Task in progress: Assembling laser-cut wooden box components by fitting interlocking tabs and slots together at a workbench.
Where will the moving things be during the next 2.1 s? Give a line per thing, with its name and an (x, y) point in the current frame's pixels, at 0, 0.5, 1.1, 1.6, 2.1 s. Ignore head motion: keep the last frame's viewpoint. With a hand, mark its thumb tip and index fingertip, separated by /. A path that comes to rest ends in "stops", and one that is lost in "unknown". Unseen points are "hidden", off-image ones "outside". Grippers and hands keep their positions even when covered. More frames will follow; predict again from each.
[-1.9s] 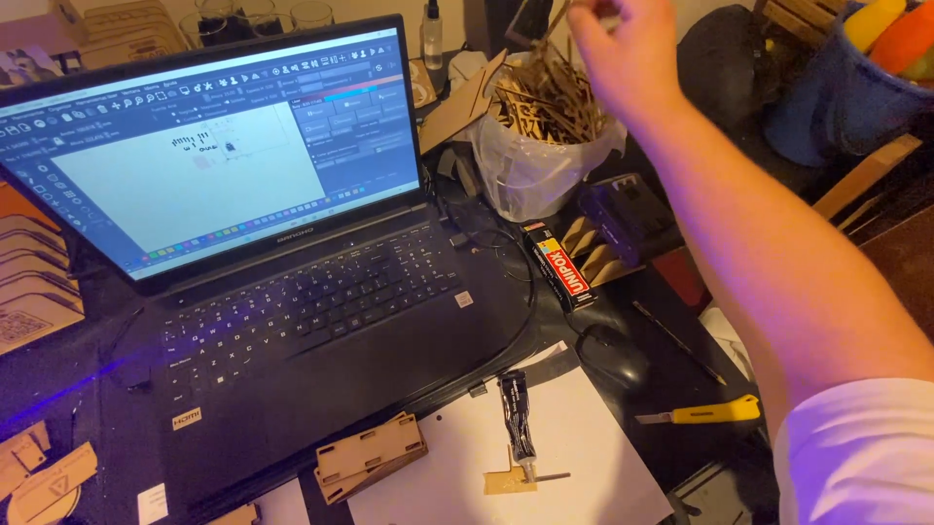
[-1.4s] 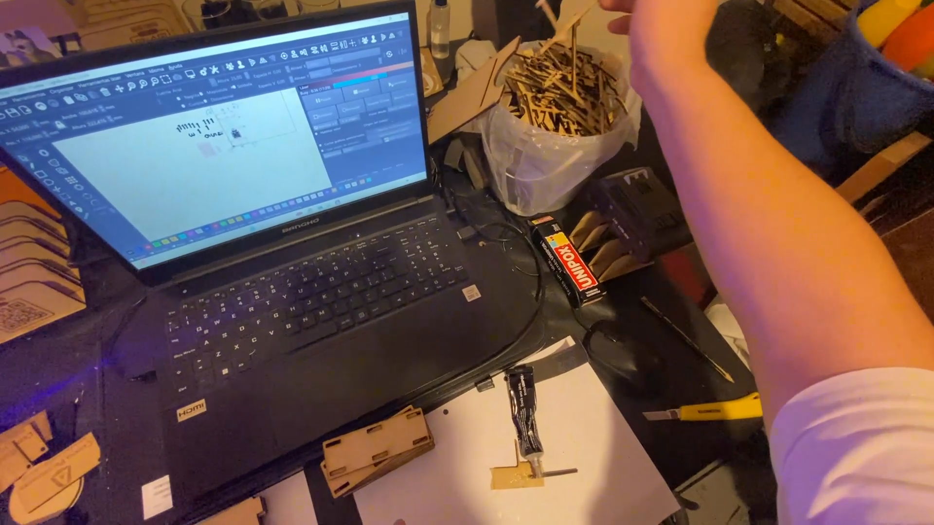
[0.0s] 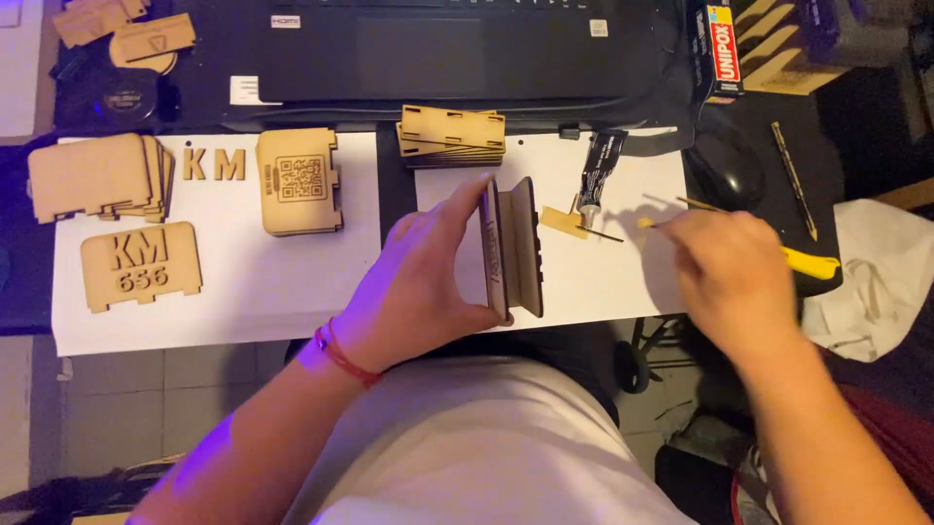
thin branched wooden offcut: (674, 216) hidden hidden hidden (673, 249)
assembled wooden QR holder: (511, 251) (541, 271) (553, 287) (551, 291) (844, 196)
left hand: (504, 325)/(488, 183) (521, 315)/(526, 193) (558, 366)/(505, 118) (560, 383)/(519, 149) (467, 344)/(484, 262)
right hand: (683, 252)/(668, 228) (616, 309)/(613, 189) (571, 324)/(614, 130) (564, 344)/(608, 156) (872, 191)/(854, 141)

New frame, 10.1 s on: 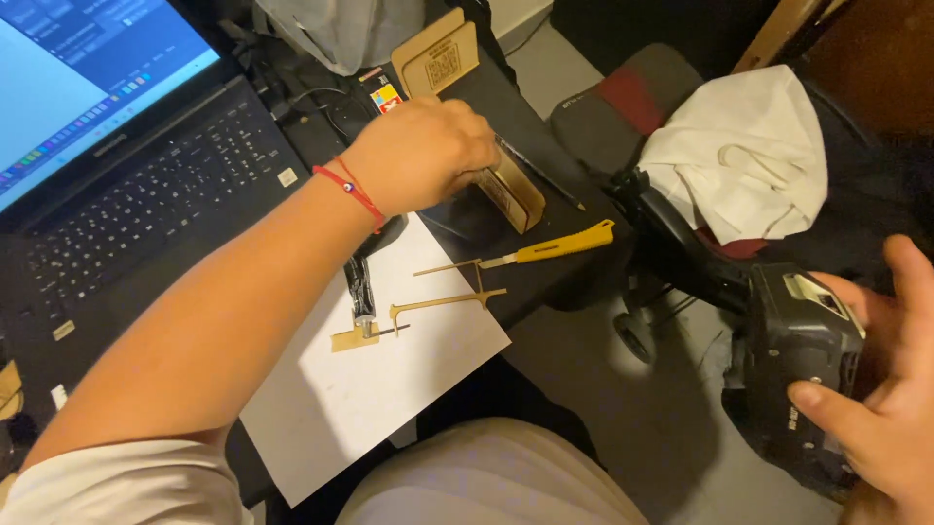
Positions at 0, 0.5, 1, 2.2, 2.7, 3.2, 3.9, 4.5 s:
assembled wooden QR holder: (511, 190) (480, 77) (477, 79) (443, 86) (443, 86) (443, 86) (444, 81) (409, 99)
black power tool battery: (803, 367) (806, 380) (796, 374) (433, 8) (435, 24) (482, 5) (461, 7) (430, 29)
left hand: (476, 165)/(480, 166) (451, 78)/(449, 82) (449, 82)/(472, 35) unknown
right hand: (798, 386)/(895, 243) (798, 396)/(895, 255) (786, 399)/(878, 252) (409, 18)/outside (404, 32)/outside (440, 12)/outside (425, 13)/outside (397, 40)/outside

